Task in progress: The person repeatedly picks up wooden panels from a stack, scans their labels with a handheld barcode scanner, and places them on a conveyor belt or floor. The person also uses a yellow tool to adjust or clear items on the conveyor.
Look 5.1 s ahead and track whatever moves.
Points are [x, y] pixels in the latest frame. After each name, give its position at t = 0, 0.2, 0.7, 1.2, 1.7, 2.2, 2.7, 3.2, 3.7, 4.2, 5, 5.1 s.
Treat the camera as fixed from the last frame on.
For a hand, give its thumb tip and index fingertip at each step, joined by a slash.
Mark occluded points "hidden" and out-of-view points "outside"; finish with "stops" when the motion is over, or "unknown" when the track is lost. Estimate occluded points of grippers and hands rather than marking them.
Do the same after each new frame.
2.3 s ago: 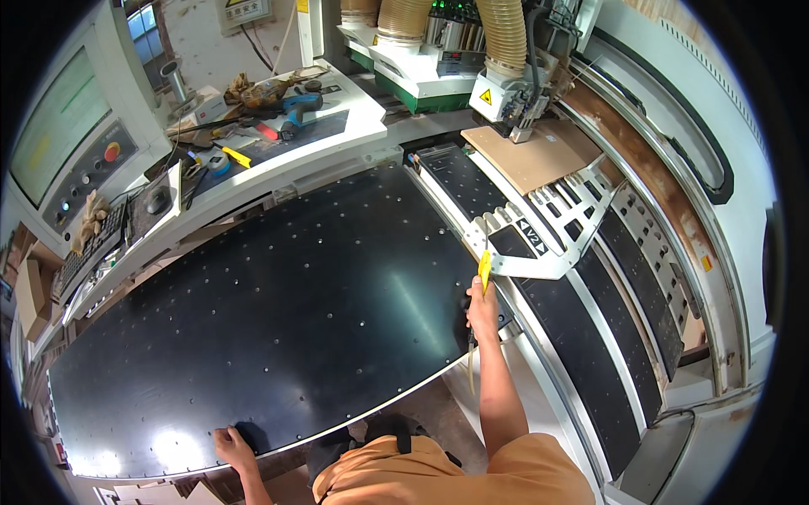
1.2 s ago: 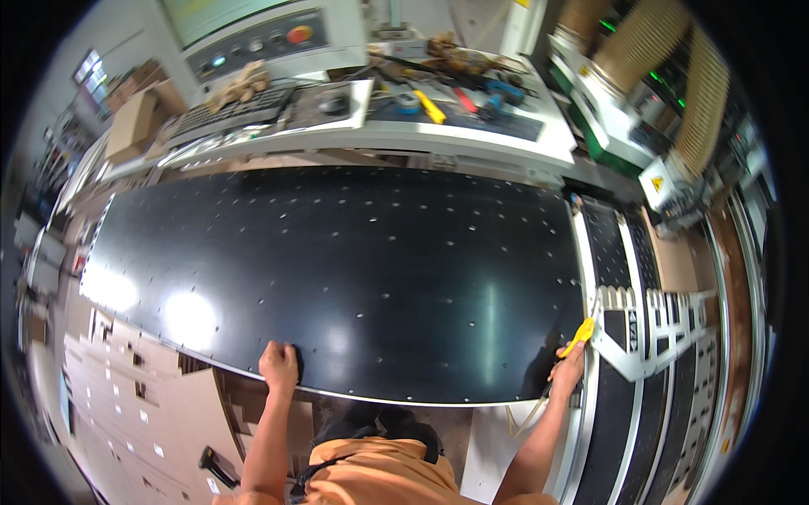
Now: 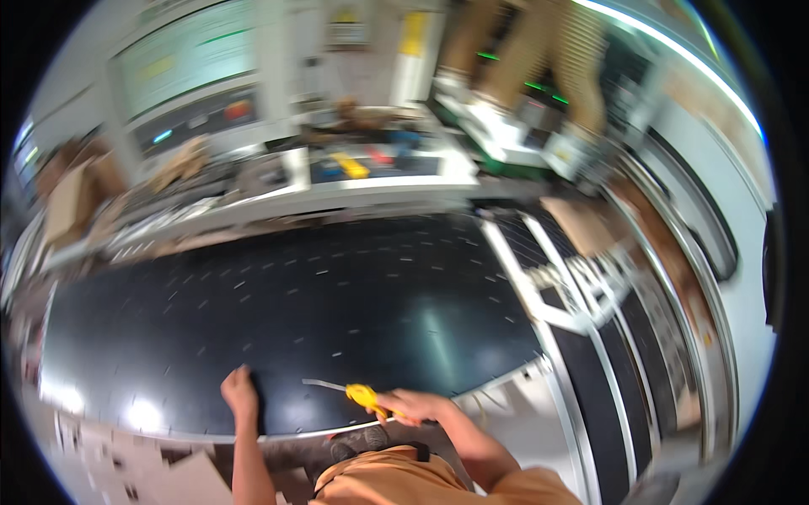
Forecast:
yellow air blow gun: [363, 396] [480, 285] [512, 240] [500, 240] [502, 236] [491, 239] [458, 253] [489, 280] [458, 409] [433, 415] stops
grooved wooden panel with drilled holes: [579, 223] [579, 223] [579, 223] [579, 223] [579, 223] [579, 223] [354, 260] [363, 262] [332, 304] [273, 343] [201, 378] [192, 385]
left hand: [245, 370]/[250, 382] [245, 363]/[245, 379] [247, 363]/[246, 380] [247, 365]/[246, 382] [245, 365]/[246, 382] [283, 341]/[277, 356] [334, 281]/[323, 274] [334, 291]/[319, 282] [302, 344]/[288, 333] [255, 375]/[244, 369] outside outside
right hand: [382, 393]/[376, 408] [480, 297]/[477, 311] [511, 243]/[516, 258] [499, 242]/[506, 258] [500, 242]/[507, 255] [489, 244]/[497, 256] [459, 261]/[467, 271] [489, 288]/[490, 299] [467, 391]/[458, 391] [434, 364]/[434, 351] [357, 394]/[339, 365] [343, 395]/[324, 367]

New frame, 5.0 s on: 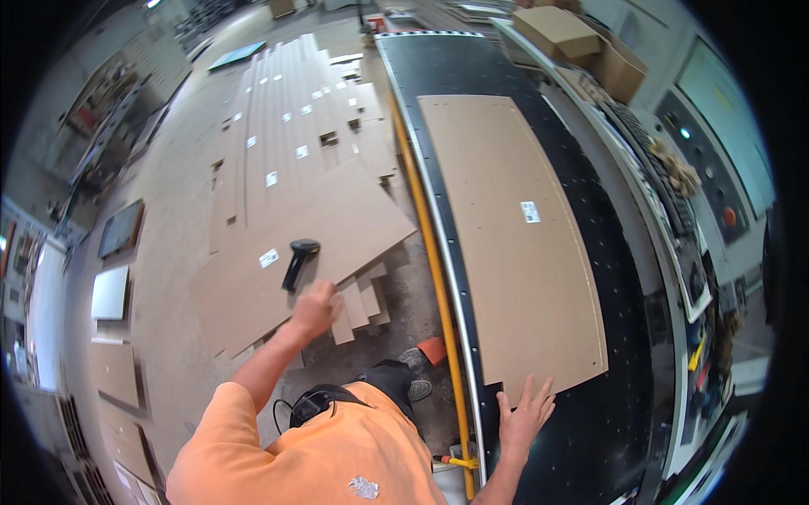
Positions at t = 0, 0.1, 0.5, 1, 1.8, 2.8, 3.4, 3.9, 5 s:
grooved wooden panel with drilled holes: [521, 237] [512, 226] [490, 187] [495, 177] [495, 177] [495, 177] [481, 172] [451, 144] [501, 199]
plain wooden panel with notched corner: [303, 252] [303, 252] [303, 252] [303, 265] [290, 309] [577, 402] [608, 399] [619, 395] [627, 426]
black handheld barcode scanner: [300, 260] [299, 259] [313, 251] [210, 336] hidden [512, 266] [465, 217] [426, 172] [486, 244]
left hand: [338, 298]/[332, 291] [305, 293]/[293, 287] [317, 262]/[311, 261] [217, 334]/[223, 341] [197, 404]/[204, 408] [513, 274]/[509, 277] [463, 224]/[458, 224] [430, 172]/[421, 181] [485, 250]/[477, 254]
right hand: [502, 398]/[533, 379] [503, 384]/[532, 364] [510, 328]/[535, 317] [415, 382]/[429, 372] [308, 327]/[311, 319] [543, 484]/[550, 476] [583, 467]/[579, 461] [571, 378]/[605, 384] [578, 429]/[608, 431]

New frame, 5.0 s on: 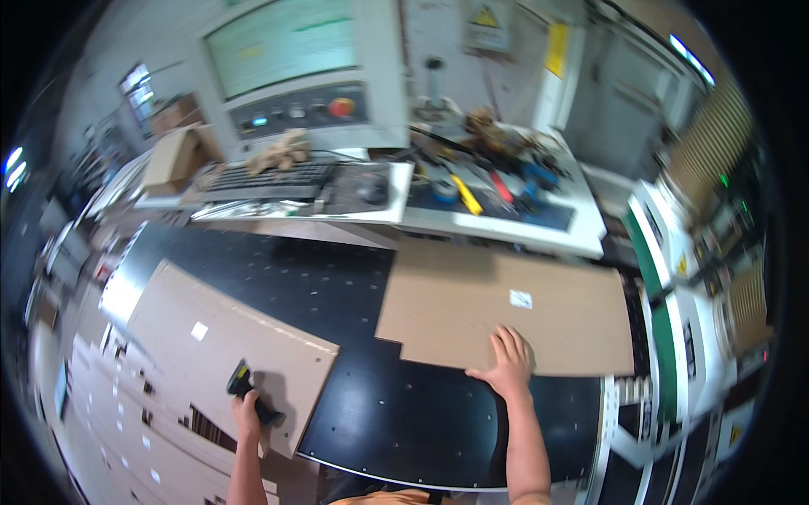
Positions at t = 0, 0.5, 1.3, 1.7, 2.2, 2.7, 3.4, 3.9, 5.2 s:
grooved wooden panel with drilled holes: [221, 353] [228, 353] [229, 357] [232, 361] [252, 430] outside hidden hidden hidden
plain wooden panel with notched corner: [506, 309] [504, 307] [509, 314] [506, 315] [555, 326] [555, 326] hidden hidden hidden
black handheld barcode scanner: [248, 389] [256, 394] [262, 465] [272, 439] outside outside hidden hidden hidden
left hand: [253, 392]/[256, 397] [262, 398]/[266, 400] [264, 469]/[272, 466] [275, 441]/[281, 447] outside outside unknown
right hand: [472, 372]/[495, 338] [474, 370]/[496, 335] [472, 366]/[495, 331] [470, 361]/[494, 333] [360, 449]/[375, 438] outside outside unknown

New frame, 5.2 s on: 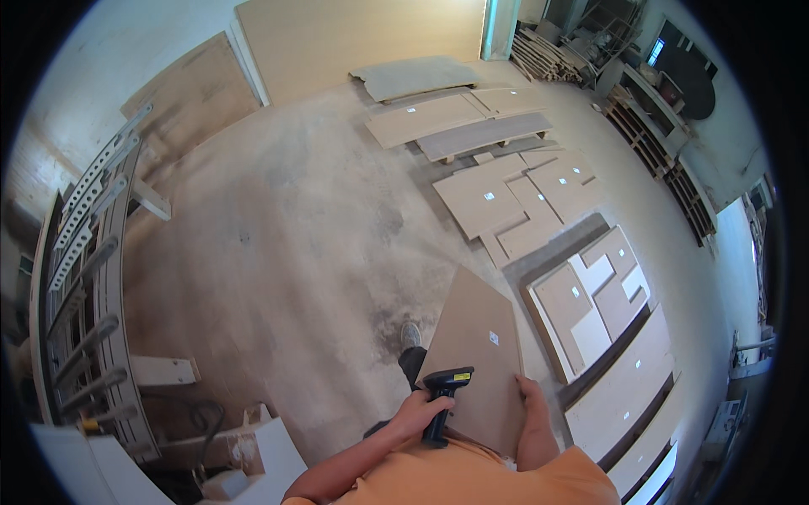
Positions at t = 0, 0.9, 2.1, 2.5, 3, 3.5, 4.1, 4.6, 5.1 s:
grooved wooden panel with drilled holes: [474, 353] [429, 182] [431, 123] [431, 123] [431, 123] [431, 123] hidden hidden hidden
black handheld barcode scanner: [445, 393] [379, 108] [367, 98] [334, 118] [347, 121] [395, 229] [398, 441] [492, 415] outside
left hand: [451, 401]/[448, 406] [381, 105]/[382, 115] [366, 98]/[359, 98] [333, 119]/[327, 119] [341, 122]/[342, 120] [384, 217]/[397, 221] [393, 430]/[401, 434] [481, 419]/[491, 409] outside/[513, 502]
right hand: [516, 373]/[512, 384] [457, 180]/[457, 197] [400, 131]/[401, 137] [389, 134]/[390, 143] [341, 205]/[337, 212] [278, 285]/[276, 284] [314, 415]/[312, 413] [335, 476]/[330, 472] outside

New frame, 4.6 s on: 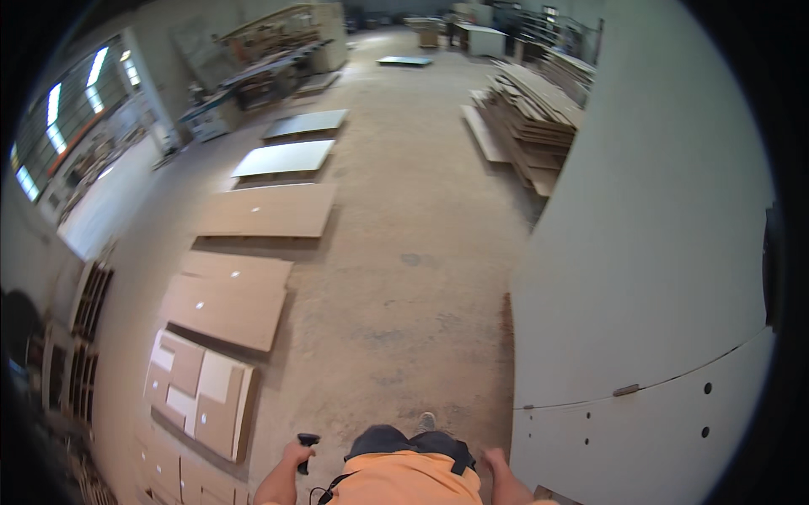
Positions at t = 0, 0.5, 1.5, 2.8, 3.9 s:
black handheld barcode scanner: [306, 447] [351, 322] [530, 148] [601, 143] [582, 130]
left hand: [315, 454]/[304, 449] [356, 328]/[345, 329] [526, 148]/[521, 150] [602, 141]/[597, 144] [586, 130]/[582, 134]
right hand: [479, 452]/[481, 456] [482, 315]/[482, 321] [540, 169]/[542, 175] [608, 159]/[615, 153] [597, 156]/[601, 158]

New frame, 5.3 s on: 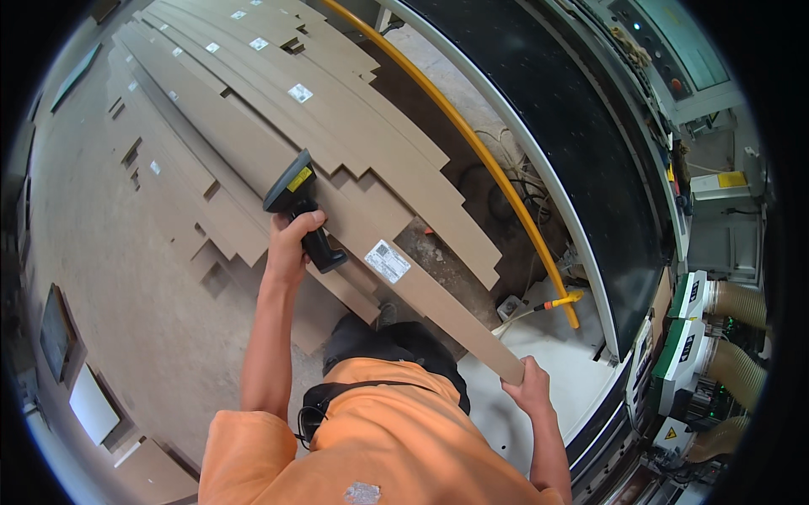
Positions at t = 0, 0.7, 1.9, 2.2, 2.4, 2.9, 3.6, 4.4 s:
black handheld barcode scanner: [301, 202] [198, 483] outside outside outside outside outside hidden
long narrow wooden strip: [303, 202] [199, 413] outside outside outside outside outside outside
left hand: [319, 209]/[318, 206] [216, 484]/[208, 472] outside outside outside outside outside outside
right hand: [503, 378]/[520, 365] [443, 384]/[441, 368] outside outside outside outside outside outside

